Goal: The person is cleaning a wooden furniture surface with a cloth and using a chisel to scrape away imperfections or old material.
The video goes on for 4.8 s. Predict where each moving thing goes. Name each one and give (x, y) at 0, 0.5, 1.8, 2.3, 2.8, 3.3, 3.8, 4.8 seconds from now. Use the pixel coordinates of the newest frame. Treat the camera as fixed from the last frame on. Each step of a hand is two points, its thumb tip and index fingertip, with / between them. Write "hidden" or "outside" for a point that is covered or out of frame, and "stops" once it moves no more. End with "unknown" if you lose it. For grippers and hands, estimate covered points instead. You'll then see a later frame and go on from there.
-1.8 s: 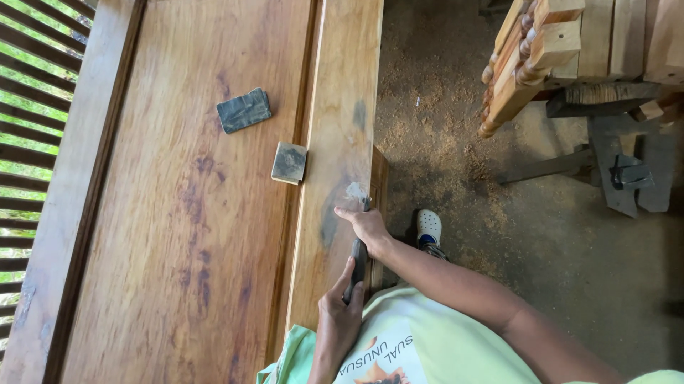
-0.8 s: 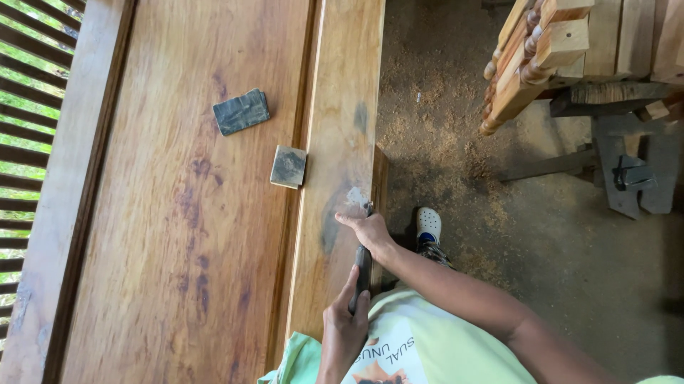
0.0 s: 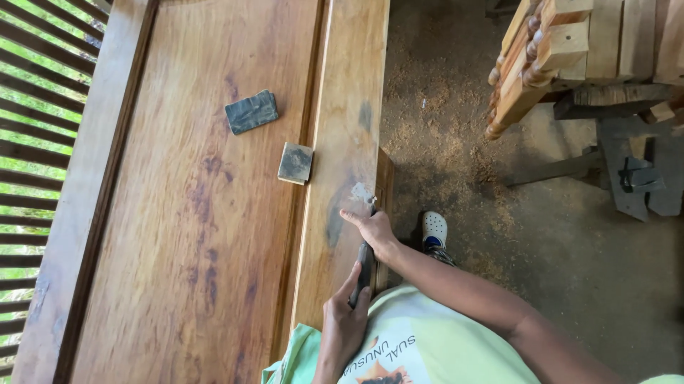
dark-handled metal chisel: (366, 256) (364, 258) (353, 268) (363, 266) stops
left hand: (364, 294)/(357, 267) (366, 293)/(358, 266) (357, 312)/(342, 279) (368, 303)/(356, 273) (369, 301)/(355, 272) (371, 304)/(358, 275) (370, 300)/(358, 271) (370, 297)/(360, 270)
right hand: (344, 215)/(360, 228) (339, 217)/(346, 228) (374, 219)/(370, 199) (346, 222)/(358, 211) (338, 217)/(352, 217) (333, 222)/(358, 220) (334, 218)/(359, 233) (335, 219)/(358, 235)

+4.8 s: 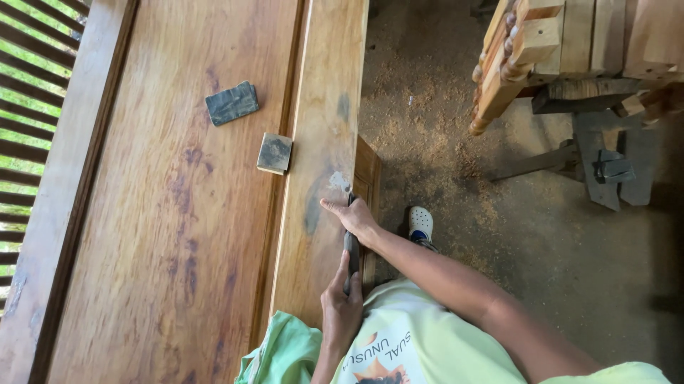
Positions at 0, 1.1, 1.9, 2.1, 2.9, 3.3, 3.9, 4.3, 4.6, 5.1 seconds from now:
right hand: (322, 206)/(345, 221) (321, 207)/(343, 221) (324, 213)/(344, 226) (325, 211)/(341, 224) (325, 210)/(331, 215) (327, 209)/(345, 221) (325, 208)/(349, 221) (326, 209)/(345, 222) (326, 211)/(344, 224) (327, 215)/(344, 228)

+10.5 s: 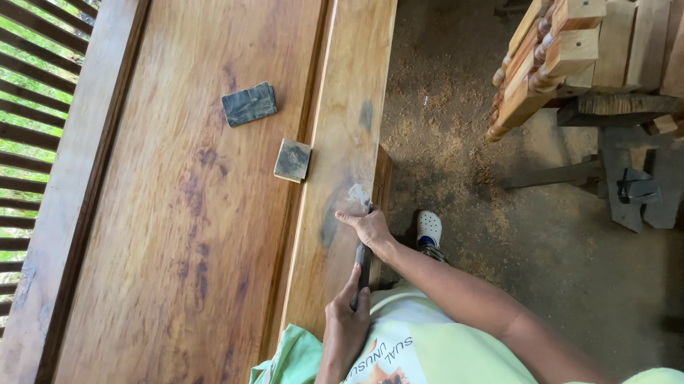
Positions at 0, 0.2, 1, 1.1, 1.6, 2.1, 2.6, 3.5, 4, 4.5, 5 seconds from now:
dark-handled metal chisel: (363, 258) (362, 256) (364, 254) (363, 255) (362, 257) (361, 259) (336, 256) (340, 259) (353, 256) (356, 254) (359, 251)
left hand: (365, 296)/(357, 266) (364, 295)/(357, 267) (365, 293)/(356, 264) (364, 294)/(356, 265) (362, 293)/(353, 264) (359, 289)/(354, 262) (343, 297)/(324, 265) (343, 290)/(328, 261) (352, 292)/(339, 261) (356, 289)/(348, 260) (360, 286)/(350, 258)
right hand: (339, 219)/(342, 220) (339, 218)/(341, 221) (338, 209)/(360, 221) (338, 210)/(355, 225) (340, 213)/(343, 225) (340, 214)/(349, 224) (379, 190)/(367, 192) (374, 180)/(364, 180) (380, 192)/(363, 195) (355, 212)/(355, 197) (345, 206)/(349, 206)

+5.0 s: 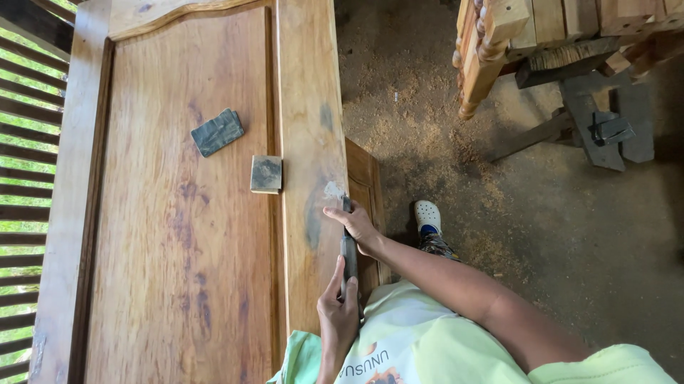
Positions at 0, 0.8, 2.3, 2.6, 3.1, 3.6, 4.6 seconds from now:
dark-handled metal chisel: (348, 252) (353, 252) (310, 176) (350, 105) (370, 118) (366, 119) (362, 113)
left hand: (353, 284)/(340, 260) (354, 286)/(343, 261) (268, 161)/(304, 161) (372, 101)/(344, 83) (387, 80)/(378, 79) (384, 73)/(371, 78) (373, 73)/(356, 57)
right hand: (327, 212)/(333, 213) (343, 209)/(341, 201) (335, 186)/(328, 175) (333, 125)/(341, 135) (373, 120)/(379, 114) (372, 133)/(374, 126) (370, 126)/(371, 116)

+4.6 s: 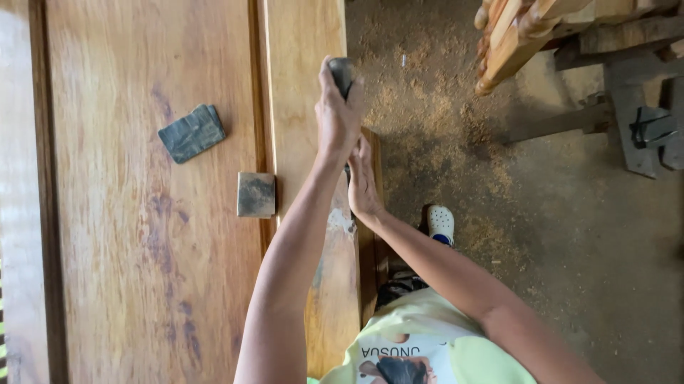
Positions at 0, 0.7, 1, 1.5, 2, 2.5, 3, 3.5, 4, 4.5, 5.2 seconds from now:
dark-handled metal chisel: (346, 133) (350, 131) (351, 129) (350, 120) (353, 113) (354, 111) (351, 113) (351, 111) (346, 109) (343, 106) (340, 102)
left hand: (360, 82)/(337, 60) (359, 79)/(330, 54) (360, 79)/(330, 53) (358, 61)/(326, 37) (362, 54)/(331, 29) (365, 55)/(333, 29) (360, 63)/(326, 37) (361, 63)/(323, 35) (354, 61)/(313, 35) (349, 57)/(307, 34) (351, 49)/(306, 23)
right hand: (356, 156)/(357, 132) (349, 154)/(356, 127) (340, 159)/(351, 128) (338, 147)/(350, 115) (341, 137)/(344, 113) (345, 139)/(342, 121) (340, 146)/(337, 129) (343, 149)/(339, 129) (341, 151)/(338, 126) (343, 151)/(338, 130) (338, 142)/(343, 118)

